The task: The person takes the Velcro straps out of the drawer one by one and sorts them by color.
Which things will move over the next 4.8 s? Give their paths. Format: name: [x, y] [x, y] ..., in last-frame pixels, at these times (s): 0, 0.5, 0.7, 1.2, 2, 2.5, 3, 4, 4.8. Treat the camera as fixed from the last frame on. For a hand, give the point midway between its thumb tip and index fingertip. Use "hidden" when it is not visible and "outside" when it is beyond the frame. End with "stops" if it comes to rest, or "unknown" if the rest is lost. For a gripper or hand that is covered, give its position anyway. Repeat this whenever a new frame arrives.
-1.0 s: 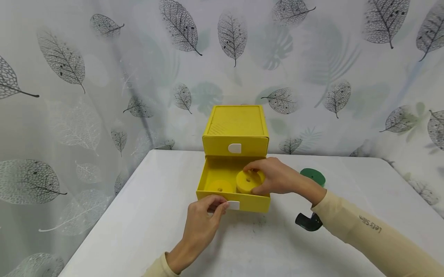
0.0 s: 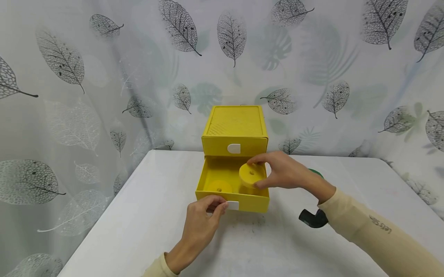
small yellow Velcro roll: [252, 174] [255, 172] [258, 172] [262, 171] [270, 171] [276, 172] [281, 173] [287, 178] [289, 185]
right hand: [253, 176] [257, 174] [259, 174] [264, 173] [271, 173] [277, 173] [282, 174] [288, 179] [290, 186]

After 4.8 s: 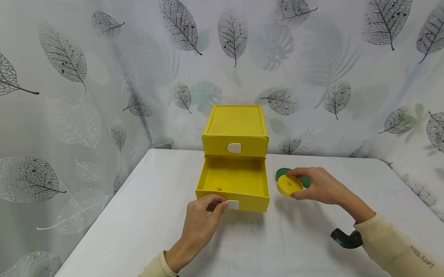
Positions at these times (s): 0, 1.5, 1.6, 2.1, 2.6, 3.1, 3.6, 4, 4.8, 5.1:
small yellow Velcro roll: [289, 185] [289, 197] [288, 198] [291, 202] [289, 204] [286, 209] stops
right hand: [290, 186] [288, 199] [288, 200] [289, 202] [289, 203] [289, 192] [271, 177] [252, 179] [229, 188] [225, 191]

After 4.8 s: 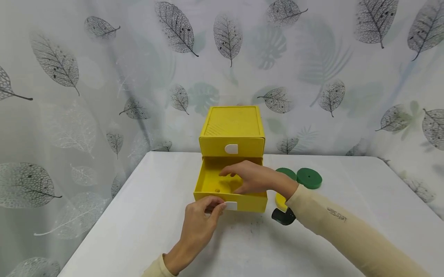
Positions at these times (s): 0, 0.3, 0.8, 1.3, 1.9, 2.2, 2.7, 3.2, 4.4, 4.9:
large yellow Velcro roll: [217, 189] [217, 189] [218, 188] [221, 184] [229, 175] [237, 169] [255, 166] [266, 166] [282, 168] [289, 171]
right hand: [228, 186] [224, 189] [220, 192] [225, 186] [233, 178] [240, 173] [258, 169] [268, 169] [285, 169] [291, 173]

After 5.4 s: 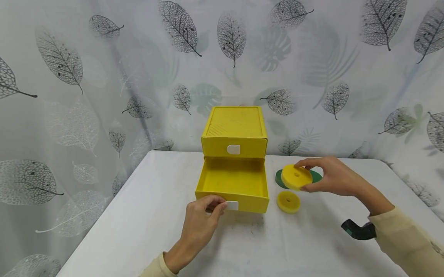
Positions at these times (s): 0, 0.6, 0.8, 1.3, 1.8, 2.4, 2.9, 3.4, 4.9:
large yellow Velcro roll: [296, 177] [302, 182] [305, 184] [309, 190] [315, 195] [317, 199] stops
yellow drawer with white handle: [233, 186] [233, 186] [233, 186] [233, 186] [233, 186] [233, 186] [233, 186] [233, 186] [234, 170]
left hand: [228, 205] [228, 205] [228, 205] [228, 205] [228, 205] [228, 204] [228, 204] [229, 204] [230, 178]
right hand: [299, 179] [305, 184] [307, 186] [311, 193] [317, 197] [320, 201] [318, 204] [317, 198] [272, 198]

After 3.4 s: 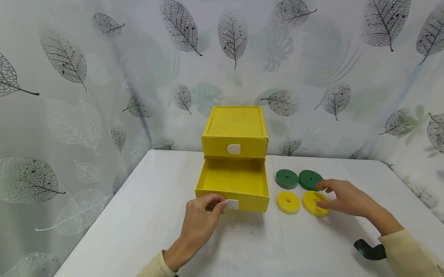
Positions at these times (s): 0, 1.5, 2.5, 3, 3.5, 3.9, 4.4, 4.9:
yellow drawer with white handle: [232, 185] [234, 170] [235, 166] stops
yellow drawer with white handle: hidden [235, 186] [235, 186] [234, 183] [235, 185] [234, 190] [234, 197] [232, 201]
left hand: [229, 204] [231, 177] [232, 180] [232, 185] [231, 190] [230, 198] [229, 210] [228, 217]
right hand: [317, 199] [272, 198] [253, 185] [253, 182] [253, 182] [253, 181] [250, 188] [244, 201]

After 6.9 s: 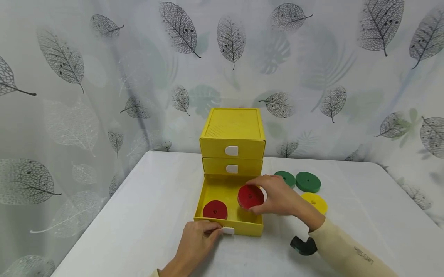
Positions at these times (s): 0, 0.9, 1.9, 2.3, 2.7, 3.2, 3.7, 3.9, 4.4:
red Velcro roll: [250, 197] [272, 203] [286, 220] [287, 225] [287, 227] [288, 229] [287, 234] stops
right hand: [250, 198] [272, 203] [285, 221] [285, 228] [285, 231] [284, 230] [261, 207] [252, 204] [235, 205]

